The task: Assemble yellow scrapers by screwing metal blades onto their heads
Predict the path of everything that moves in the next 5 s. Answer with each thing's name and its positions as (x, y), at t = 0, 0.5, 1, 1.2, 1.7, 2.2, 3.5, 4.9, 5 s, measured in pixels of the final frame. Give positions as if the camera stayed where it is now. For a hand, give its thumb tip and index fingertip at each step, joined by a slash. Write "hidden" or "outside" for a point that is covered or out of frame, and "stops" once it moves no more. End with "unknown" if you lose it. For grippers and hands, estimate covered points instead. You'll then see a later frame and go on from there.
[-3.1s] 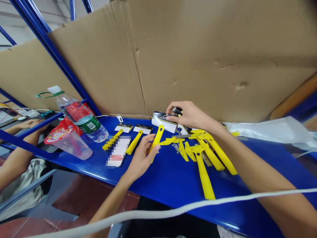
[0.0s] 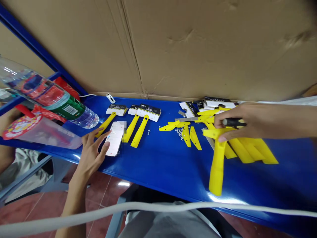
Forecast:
black and yellow screwdriver: hidden hidden hidden (237, 107) (282, 86) (185, 126) (200, 105) (220, 102) (222, 101)
yellow T-shaped scraper handle: hidden hidden hidden (199, 133) (208, 119) (174, 154) (173, 159) stops
flat metal blade: (187, 120) (187, 120) (187, 120) (187, 120) hidden hidden (171, 97) (181, 101) (182, 100)
left hand: (109, 143)/(111, 132) (102, 152)/(108, 144) (105, 159)/(107, 153) (108, 159)/(108, 152) (107, 158)/(110, 153) (107, 157)/(111, 153) (108, 156)/(109, 146) (116, 154)/(119, 143) (113, 155)/(115, 145)

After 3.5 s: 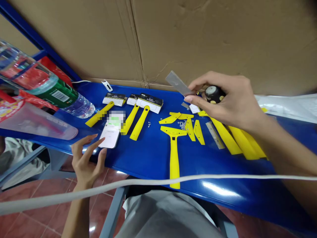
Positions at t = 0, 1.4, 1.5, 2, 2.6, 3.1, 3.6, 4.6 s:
black and yellow screwdriver: (214, 95) (243, 91) (246, 89) (231, 94) (183, 118) (184, 121) (181, 114) (206, 93)
flat metal blade: (179, 84) (190, 89) (192, 87) (188, 88) (170, 125) (175, 130) (177, 129) (177, 129)
yellow plastic clamp plate: (168, 120) (168, 120) (168, 120) (168, 120) (168, 120) (168, 120) (168, 118) (192, 88)
left hand: (105, 148)/(106, 138) (114, 146)/(117, 135) (111, 148)/(112, 137) (106, 150)/(107, 145) (104, 150)/(104, 146) (103, 152)/(106, 143) (100, 151)/(105, 143) (114, 145)/(117, 134)
right hand: (188, 98)/(184, 94) (208, 96)/(203, 94) (210, 95)/(205, 93) (199, 104)/(195, 96) (176, 126)/(177, 127) (178, 126)/(180, 129) (174, 118)/(173, 116) (182, 102)/(190, 95)

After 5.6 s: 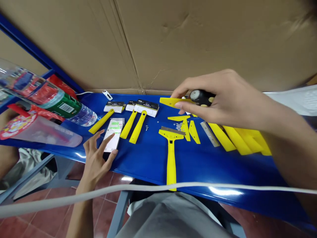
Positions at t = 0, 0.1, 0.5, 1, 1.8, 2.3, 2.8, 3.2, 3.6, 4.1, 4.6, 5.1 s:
black and yellow screwdriver: (201, 97) (209, 93) (233, 82) (239, 88) (231, 91) (228, 91) (232, 89) (229, 90) (212, 95) (175, 121) (173, 123) (172, 124)
yellow plastic clamp plate: (173, 102) (175, 100) (184, 93) (187, 99) (185, 101) (185, 99) (187, 96) (187, 97) (180, 101) (175, 133) (173, 136) (171, 136)
left hand: (116, 148)/(115, 134) (114, 147)/(113, 135) (105, 151)/(104, 144) (109, 156)/(108, 148) (110, 154)/(110, 144) (111, 152)/(114, 147) (116, 135)/(119, 123) (107, 128)/(114, 120) (105, 127)/(111, 121) (103, 128)/(109, 121) (104, 127)/(110, 120) (98, 128)/(107, 121)
right hand: (178, 107)/(173, 104) (181, 105)/(177, 101) (192, 98)/(191, 94) (194, 106)/(193, 101) (194, 107)/(189, 104) (195, 104)/(191, 105) (196, 99)/(190, 103) (197, 100)/(191, 105) (186, 103)/(184, 103) (169, 130)/(171, 130) (169, 133)/(170, 132) (168, 136)/(170, 134)

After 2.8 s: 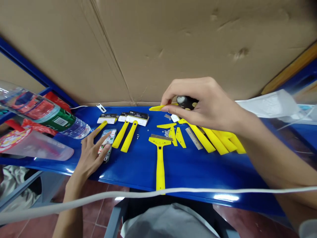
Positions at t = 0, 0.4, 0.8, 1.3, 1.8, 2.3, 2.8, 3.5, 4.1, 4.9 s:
black and yellow screwdriver: (186, 102) (185, 103) (179, 106) (162, 128) (160, 130) (159, 131) (158, 134) (159, 120) (171, 102) (168, 106)
yellow T-shaped scraper handle: (160, 162) (160, 162) (160, 162) (160, 162) (160, 162) (162, 167) (165, 173) (147, 154) (150, 137) (146, 137)
flat metal blade: (161, 137) (161, 137) (161, 137) hidden hidden hidden hidden hidden (166, 117) (157, 115)
yellow plastic clamp plate: (158, 108) (159, 109) (157, 111) (162, 139) (161, 142) (159, 142) (158, 146) (155, 134) (160, 119) (153, 118)
left hand: (108, 144)/(111, 133) (99, 138)/(107, 130) (98, 138)/(104, 132) (95, 138)/(102, 132) (97, 137)/(103, 131) (91, 139)/(100, 132) (162, 172)/(153, 158) (156, 144)/(143, 128) (162, 121)/(161, 114) (155, 122)/(152, 109)
right hand: (164, 110)/(162, 113) (165, 111)/(163, 114) (162, 113)/(161, 113) (157, 137)/(159, 137) (157, 139)/(158, 138) (157, 142)/(158, 140) (156, 147)/(156, 145) (148, 130)/(150, 127) (154, 114)/(157, 109) (152, 113)/(154, 116)

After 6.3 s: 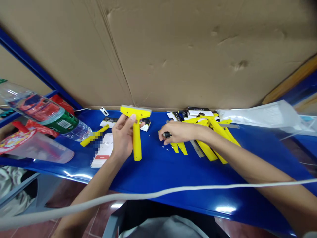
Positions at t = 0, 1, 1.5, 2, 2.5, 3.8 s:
black and yellow screwdriver: (167, 135) (170, 117) (166, 120) (170, 121) (169, 120) (171, 124)
yellow T-shaped scraper handle: (137, 134) (145, 145) (149, 148) (149, 149) (150, 146) (162, 153)
flat metal blade: (136, 108) (150, 118) (152, 121) (154, 122) (154, 120) (158, 128)
yellow plastic clamp plate: (135, 113) (149, 123) (152, 126) (154, 127) (153, 125) (158, 133)
left hand: (135, 114)/(130, 104) (151, 124)/(148, 124) (156, 128)/(153, 128) (158, 129)/(155, 126) (157, 129)/(155, 124) (146, 124)/(147, 125)
right hand: (166, 144)/(164, 143) (159, 123)/(159, 123) (158, 128)/(158, 125) (158, 129)/(160, 129) (159, 130)/(160, 127) (164, 135)/(161, 130)

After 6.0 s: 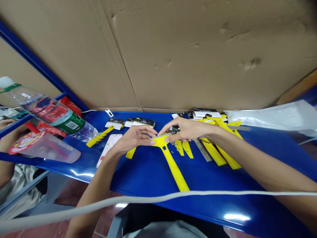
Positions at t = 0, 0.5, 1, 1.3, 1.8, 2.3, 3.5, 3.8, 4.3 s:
black and yellow screwdriver: (174, 130) (173, 131) (173, 128) (174, 127) (181, 109) (186, 105) (198, 106) (199, 107) (198, 108)
yellow T-shaped scraper handle: (171, 161) (173, 162) (176, 159) (175, 156) (159, 130) (158, 114) (159, 146) stops
flat metal blade: (161, 136) (161, 138) (161, 135) (162, 132) (162, 106) (166, 99) (170, 112) stops
yellow plastic clamp plate: (161, 140) (161, 143) (162, 140) (162, 137) (161, 110) (162, 104) (175, 120) (176, 121) (174, 123)
left hand: (156, 144)/(157, 135) (156, 150)/(158, 136) (158, 146)/(159, 136) (159, 138)/(158, 129) (162, 132)/(161, 113) (161, 128)/(167, 108) (170, 136)/(166, 124) (169, 136)/(167, 126) (168, 138)/(163, 125)
right hand: (164, 142)/(158, 136) (165, 145)/(160, 139) (164, 140)/(163, 138) (165, 137)/(164, 135) (164, 113)/(163, 110) (164, 110)/(163, 99) (178, 112)/(178, 117) (180, 113)/(179, 118) (180, 117)/(179, 121)

